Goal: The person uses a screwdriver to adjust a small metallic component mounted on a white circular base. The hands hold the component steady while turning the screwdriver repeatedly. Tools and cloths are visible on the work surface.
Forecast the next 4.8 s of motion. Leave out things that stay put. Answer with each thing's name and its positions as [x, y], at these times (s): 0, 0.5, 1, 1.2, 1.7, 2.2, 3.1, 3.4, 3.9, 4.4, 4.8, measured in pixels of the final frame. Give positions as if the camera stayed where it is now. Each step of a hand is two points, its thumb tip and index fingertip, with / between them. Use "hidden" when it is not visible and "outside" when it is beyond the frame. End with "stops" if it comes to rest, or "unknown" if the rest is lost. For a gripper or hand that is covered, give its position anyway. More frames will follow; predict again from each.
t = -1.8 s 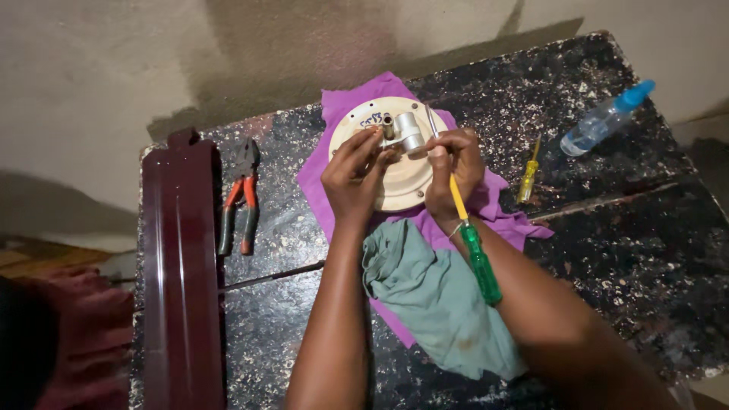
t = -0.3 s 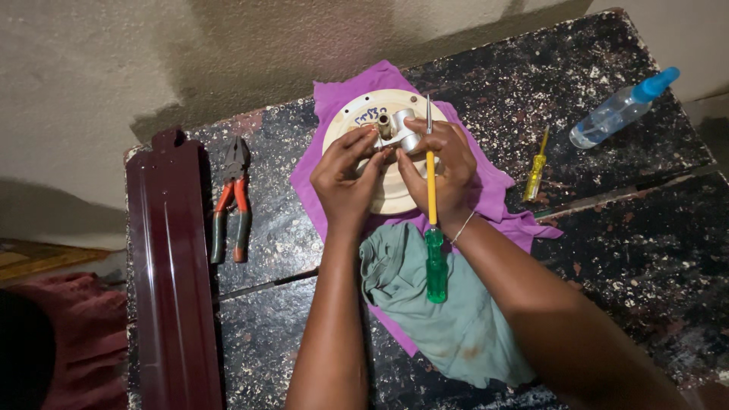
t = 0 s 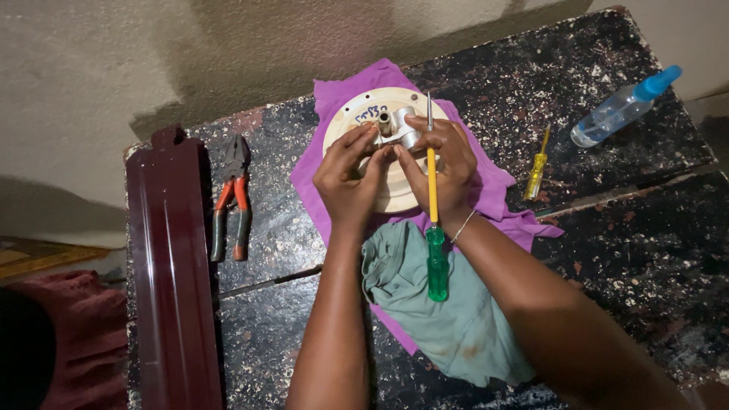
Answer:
large screwdriver with green handle and yellow shaft: [434, 207] [463, 235] [449, 253] [466, 248] [485, 226] [482, 227] [479, 226] [477, 227] [457, 242] [459, 234] [449, 241]
right hand: [399, 148]/[418, 144] [425, 175]/[405, 149] [414, 182]/[418, 176] [410, 182]/[418, 182] [423, 163]/[426, 163] [422, 162]/[425, 165] [418, 161]/[423, 166] [417, 163]/[420, 168] [407, 172]/[413, 173] [401, 166]/[407, 165] [406, 180]/[404, 182]

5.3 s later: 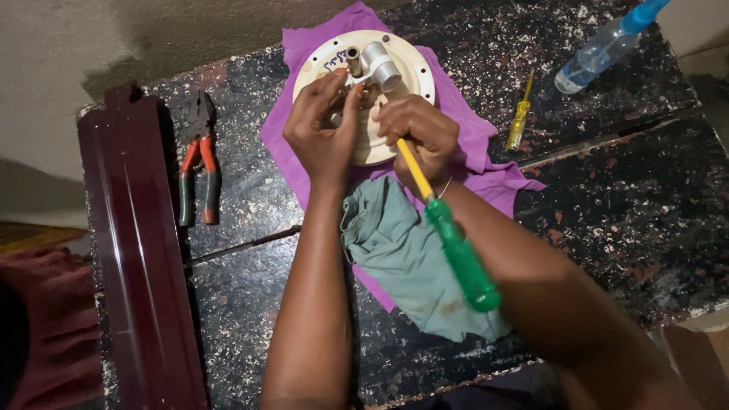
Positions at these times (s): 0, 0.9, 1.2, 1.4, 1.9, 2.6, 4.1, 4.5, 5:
large screwdriver with green handle and yellow shaft: [431, 200] [499, 135] [454, 194] [450, 179] [452, 179] [444, 177] [433, 183] [430, 188] [442, 177]
left hand: [354, 89]/[344, 72] [350, 80]/[337, 58] [356, 83]/[343, 60] stops
right hand: [396, 134]/[395, 143] [426, 125]/[422, 126] [424, 147]/[425, 139] [412, 127]/[408, 117] [404, 125]/[408, 120] [401, 126]/[408, 122] [394, 139]/[391, 126] [382, 147]/[385, 127] [402, 126]/[407, 117]

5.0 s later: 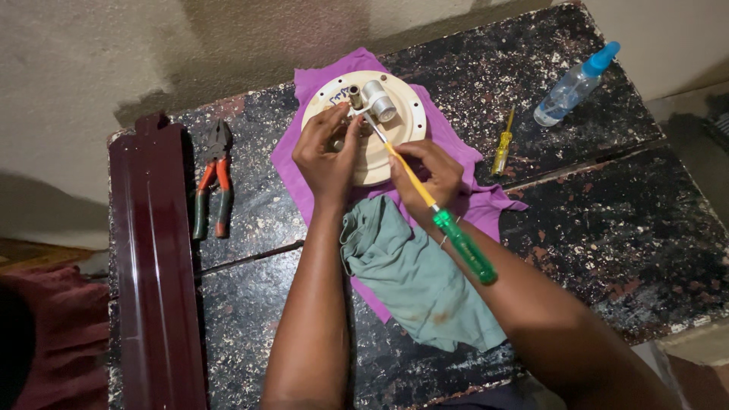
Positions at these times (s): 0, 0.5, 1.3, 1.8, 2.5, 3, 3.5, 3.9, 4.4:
right hand: [394, 157]/[399, 149] [392, 167]/[392, 160] [392, 163]/[394, 154] [392, 155]/[393, 152] [380, 165]/[381, 157] [397, 155]/[405, 157] [397, 155]/[407, 162] [395, 156]/[406, 164] [385, 162]/[393, 167]

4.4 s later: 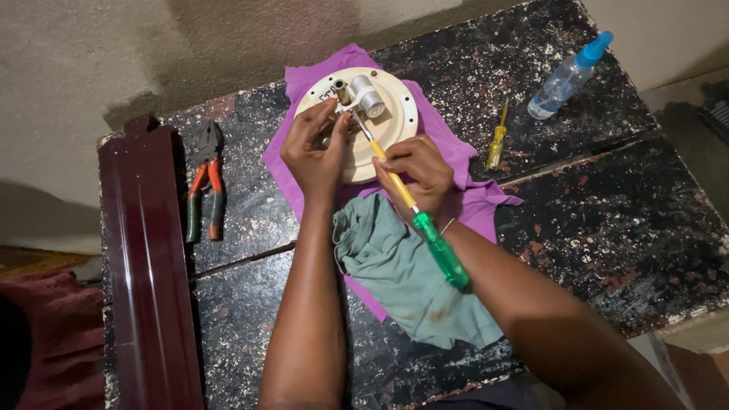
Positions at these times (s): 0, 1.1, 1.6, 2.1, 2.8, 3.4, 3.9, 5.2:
large screwdriver with green handle and yellow shaft: [412, 204] [417, 203] [416, 204] [414, 206] [415, 205] [418, 198] [436, 189] [465, 194]
silver cylindrical capacitor in white bracket: [367, 96] [366, 96] [365, 96] [365, 96] [365, 96] [365, 96] [365, 96] [368, 112]
left hand: [344, 117]/[333, 100] [346, 118]/[337, 97] [355, 143]/[356, 123] [365, 141]/[367, 128] [367, 136]/[366, 126] [369, 133]/[363, 121] [373, 138]/[369, 122] [359, 126]/[335, 95]
right hand: [376, 160]/[384, 164] [374, 163]/[373, 164] [390, 178]/[373, 169] [384, 167]/[375, 160] [400, 142]/[388, 153] [435, 243]/[426, 198] [462, 225]/[451, 204] [408, 165]/[420, 187]

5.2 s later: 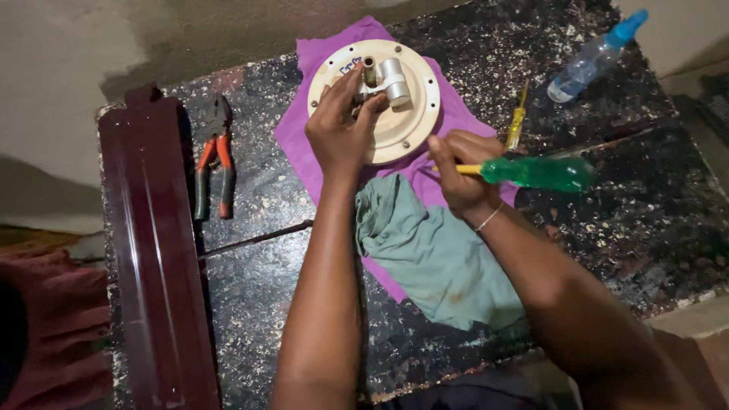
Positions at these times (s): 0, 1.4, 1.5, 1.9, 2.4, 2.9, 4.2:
large screwdriver with green handle and yellow shaft: [492, 171] [434, 134] [433, 137] [433, 140] [435, 139] [446, 152] [452, 166]
silver cylindrical capacitor in white bracket: [394, 82] [400, 84] [399, 86] [399, 89] [400, 81] [397, 75] [394, 64]
right hand: [435, 139]/[444, 163] [389, 114]/[418, 104] [387, 114]/[417, 106] [387, 115]/[415, 109] [393, 107]/[416, 102] [412, 115]/[416, 96] [407, 114]/[411, 110]

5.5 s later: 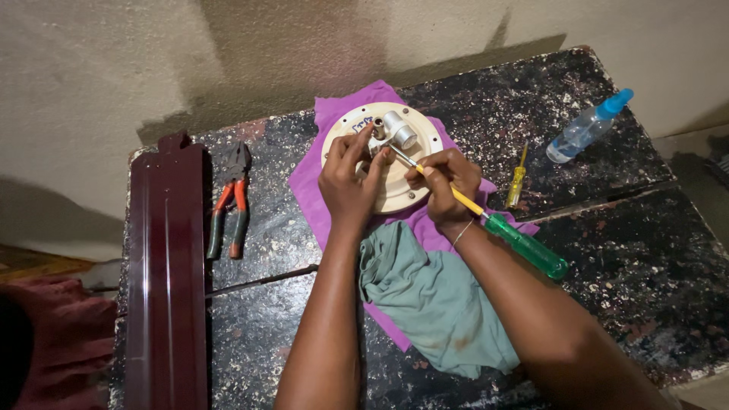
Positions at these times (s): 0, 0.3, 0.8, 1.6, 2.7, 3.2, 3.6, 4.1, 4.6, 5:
large screwdriver with green handle and yellow shaft: [480, 212] [480, 211] [477, 212] [476, 213] [479, 211] [478, 208] [467, 219] [467, 213] [464, 218] [431, 240]
right hand: [432, 166]/[425, 167] [433, 167]/[427, 167] [429, 168]/[426, 172] [428, 168]/[426, 171] [428, 168]/[428, 169] [420, 168]/[423, 167] [412, 173]/[412, 166] [412, 177]/[411, 169] [414, 175]/[411, 182] [400, 181]/[403, 186]

